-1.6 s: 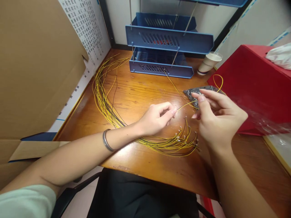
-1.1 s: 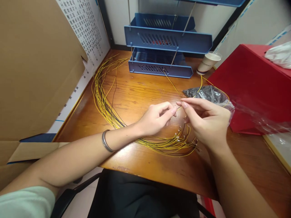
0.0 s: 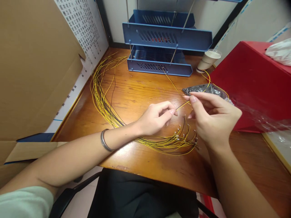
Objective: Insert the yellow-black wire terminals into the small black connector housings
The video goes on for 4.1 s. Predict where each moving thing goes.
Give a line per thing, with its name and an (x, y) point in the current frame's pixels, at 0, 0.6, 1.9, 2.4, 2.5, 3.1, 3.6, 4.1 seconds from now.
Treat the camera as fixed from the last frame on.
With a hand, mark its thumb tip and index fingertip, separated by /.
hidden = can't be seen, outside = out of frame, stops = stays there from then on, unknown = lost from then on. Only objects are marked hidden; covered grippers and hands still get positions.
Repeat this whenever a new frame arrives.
single yellow wire: (208, 74) (207, 75) (192, 83) (195, 83) (196, 83) (199, 82) stops
left hand: (177, 111)/(175, 117) (177, 112)/(175, 117) (181, 119)/(173, 126) (184, 117)/(176, 124) (181, 115)/(177, 121) (178, 111)/(178, 109) stops
right hand: (190, 97)/(190, 93) (191, 96)/(190, 93) (176, 109)/(177, 115) (176, 111)/(180, 125) (177, 109)/(180, 122) (181, 105)/(184, 118) (179, 106)/(182, 118) (179, 106)/(180, 115)

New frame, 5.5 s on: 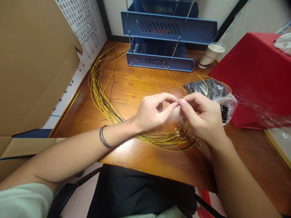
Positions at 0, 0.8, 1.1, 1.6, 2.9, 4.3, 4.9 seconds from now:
single yellow wire: (202, 76) (202, 75) (203, 74) (206, 73) (207, 72) (214, 72) (216, 72)
left hand: (179, 105)/(178, 105) (177, 103)/(176, 104) (176, 102)/(175, 104) (175, 100)/(174, 105) (172, 87)/(163, 111) (172, 92)/(167, 109) (174, 94)/(161, 115)
right hand: (179, 102)/(181, 108) (180, 102)/(180, 105) (179, 103)/(178, 105) (177, 103)/(176, 104) (175, 103)/(174, 105) stops

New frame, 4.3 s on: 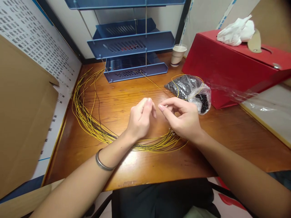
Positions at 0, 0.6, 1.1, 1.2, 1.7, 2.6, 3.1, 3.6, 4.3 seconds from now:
left hand: (153, 100)/(155, 115) (156, 101)/(152, 122) (158, 108)/(160, 104) (160, 108)/(161, 105) (160, 107)/(159, 109) (156, 104)/(154, 115) (155, 103)/(156, 110) (155, 103)/(155, 112) (153, 102)/(154, 110)

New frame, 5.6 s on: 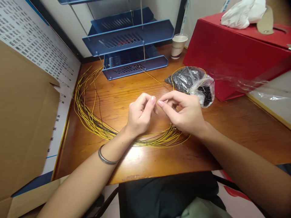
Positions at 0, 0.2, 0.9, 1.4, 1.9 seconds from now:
left hand: (155, 99)/(155, 108) (156, 99)/(155, 108) (158, 100)/(156, 105) (155, 97)/(154, 108) (153, 94)/(152, 115)

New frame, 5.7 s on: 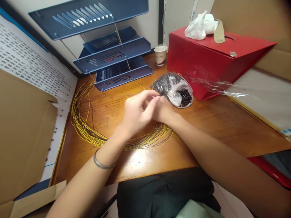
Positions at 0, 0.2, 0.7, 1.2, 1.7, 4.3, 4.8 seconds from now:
single yellow wire: (176, 73) (175, 73) (167, 74) (166, 76) (165, 75) (169, 74) (167, 75)
small black connector housing: (163, 95) (145, 102) (150, 107) hidden hidden hidden hidden
left hand: (161, 98)/(160, 98) (146, 103)/(146, 106) (148, 108)/(149, 115) (151, 110)/(149, 116) (161, 122)/(150, 116) (155, 118)/(150, 93) (137, 102)/(137, 90)
right hand: (143, 104)/(144, 104) (147, 95)/(146, 97) (145, 90)/(147, 93) (142, 95)/(143, 98) (143, 99)/(143, 100) (139, 107)/(138, 106) (144, 101)/(143, 102)

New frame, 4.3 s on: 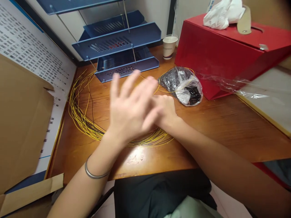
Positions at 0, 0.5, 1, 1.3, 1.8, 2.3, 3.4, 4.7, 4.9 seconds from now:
single yellow wire: (181, 67) (178, 68) (179, 68) (180, 68) (177, 70) (172, 69) stops
small black connector housing: hidden hidden hidden (158, 106) (152, 106) (140, 94) stops
left hand: (164, 115)/(161, 87) (144, 96)/(144, 83) (167, 114)/(166, 94) (140, 99)/(142, 104) (152, 108)/(154, 106) (141, 97)/(141, 95) (141, 97)/(142, 95) stops
right hand: (144, 102)/(142, 101) (150, 96)/(148, 97) unknown

